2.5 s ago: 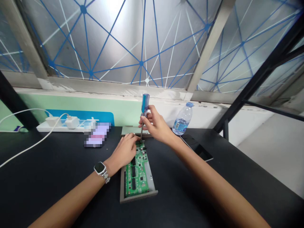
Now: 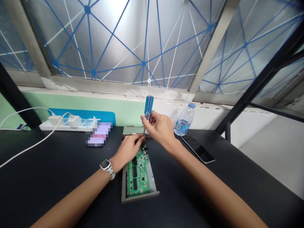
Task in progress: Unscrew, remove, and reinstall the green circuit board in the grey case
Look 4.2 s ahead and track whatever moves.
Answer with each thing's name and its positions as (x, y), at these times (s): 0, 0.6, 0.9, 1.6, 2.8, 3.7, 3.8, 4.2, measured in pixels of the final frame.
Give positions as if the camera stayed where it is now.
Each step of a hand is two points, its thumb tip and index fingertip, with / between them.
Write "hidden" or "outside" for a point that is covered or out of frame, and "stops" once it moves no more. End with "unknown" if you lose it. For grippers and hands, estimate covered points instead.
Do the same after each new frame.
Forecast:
right hand: (143, 117)/(150, 123) (144, 118)/(149, 123) (144, 118)/(146, 122) (141, 124)/(145, 127) (143, 126)/(145, 127) (141, 128)/(143, 128) (142, 128)/(144, 129) (143, 128)/(142, 128)

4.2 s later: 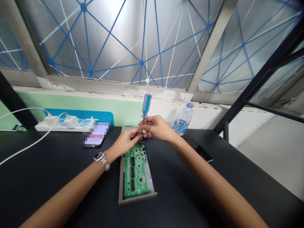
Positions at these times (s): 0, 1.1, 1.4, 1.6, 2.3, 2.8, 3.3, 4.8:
blue-handled screwdriver: (144, 116) (144, 116) (145, 117) (146, 116) (144, 117) (144, 116) (163, 118) (178, 136)
left hand: (143, 136)/(145, 137) (144, 137)/(146, 137) (147, 137)/(147, 139) (148, 137)/(147, 139) (146, 136)/(146, 138) (145, 138)/(145, 138) (131, 142)/(134, 141) (127, 150)/(130, 149)
right hand: (141, 128)/(140, 128) (143, 129)/(141, 129) (139, 129)/(138, 130) (139, 127)/(143, 128) (138, 129)/(138, 130) (141, 129)/(142, 130) (150, 125)/(154, 127) (159, 138)/(164, 138)

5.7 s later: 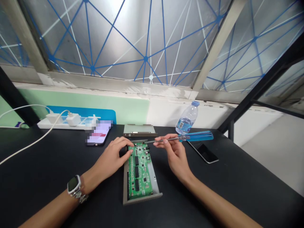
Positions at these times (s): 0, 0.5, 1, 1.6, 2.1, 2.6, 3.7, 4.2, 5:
blue-handled screwdriver: (183, 138) (179, 140) (181, 140) (179, 140) (178, 140) (178, 140) (175, 140) (175, 140) (140, 112)
grey case with green circuit board: (141, 171) (141, 171) (141, 171) (141, 171) (141, 171) (141, 171) (141, 171) (141, 171) (148, 174)
small silver screw: hidden hidden hidden hidden hidden (136, 152) hidden hidden (110, 148)
left hand: (131, 150)/(134, 149) (135, 150)/(135, 152) (134, 152)/(135, 154) (135, 154)/(136, 154) (135, 153)/(137, 151) (133, 151)/(135, 154) (111, 145)/(110, 147) (124, 146)/(129, 137) (135, 143)/(139, 135)
right hand: (165, 139)/(165, 139) (165, 142)/(166, 143) (166, 142)/(167, 142) (164, 142)/(165, 143) (166, 141)/(167, 142) (165, 141)/(166, 142) (164, 142)/(165, 142) (163, 142)/(164, 140) (134, 124)/(135, 125)

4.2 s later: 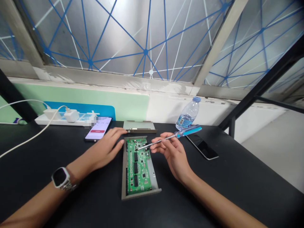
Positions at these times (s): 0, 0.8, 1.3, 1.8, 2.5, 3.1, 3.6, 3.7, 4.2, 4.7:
blue-handled screwdriver: (175, 136) (139, 107) (138, 109) stops
grey case with green circuit board: (139, 167) (146, 170) stops
left hand: (123, 142)/(128, 134) (134, 140)/(138, 131) (138, 135)/(142, 133) (138, 135)/(140, 134) (137, 136)/(139, 135) (137, 153)/(138, 135) (136, 153)/(138, 134) (136, 153)/(138, 134) (141, 135)/(142, 126) (139, 132)/(143, 131)
right hand: (162, 138)/(164, 136) (133, 119)/(133, 121) (134, 121)/(134, 121) (134, 121)/(133, 120) (131, 112)/(144, 118) (132, 112)/(144, 117) (133, 112)/(140, 116) (132, 112)/(138, 116) (134, 112)/(136, 115) (134, 121)/(136, 117)

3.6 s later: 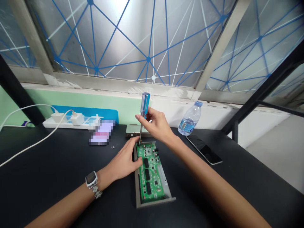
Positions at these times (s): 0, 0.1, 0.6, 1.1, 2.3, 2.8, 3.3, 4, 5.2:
left hand: (139, 157)/(142, 138) (139, 157)/(142, 138) (144, 139)/(146, 130) (143, 136)/(147, 135) (147, 136)/(144, 138) (144, 138)/(145, 138) (142, 137)/(144, 135) (147, 138)/(147, 138) (142, 138)/(142, 137)
right hand: (138, 117)/(144, 121) (137, 117)/(142, 120) (139, 117)/(140, 120) (138, 125)/(140, 121) (139, 127)/(135, 128) (139, 127)/(141, 128) (137, 127)/(136, 128) (136, 128)/(142, 129) (138, 129)/(143, 128)

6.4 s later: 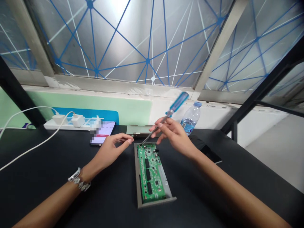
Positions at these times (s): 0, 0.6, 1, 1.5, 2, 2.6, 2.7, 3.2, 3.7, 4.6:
blue-handled screwdriver: (167, 116) (173, 141) (174, 142) (174, 142) stops
left hand: (133, 141)/(135, 141) (138, 152)/(139, 152) (139, 152)/(140, 153) (138, 153)/(140, 150) (137, 151)/(139, 153) (135, 149)/(137, 153) (134, 147)/(136, 150) (115, 145)/(114, 148) (116, 146)/(115, 150) (132, 170)/(132, 160)
right hand: (157, 125)/(156, 126) (160, 144)/(166, 142) (160, 145)/(167, 143) (161, 145)/(168, 143) (160, 145)/(166, 143) (160, 144)/(162, 149) (160, 143)/(162, 147) (159, 144)/(161, 147) (159, 145)/(160, 149) (162, 143)/(163, 148)

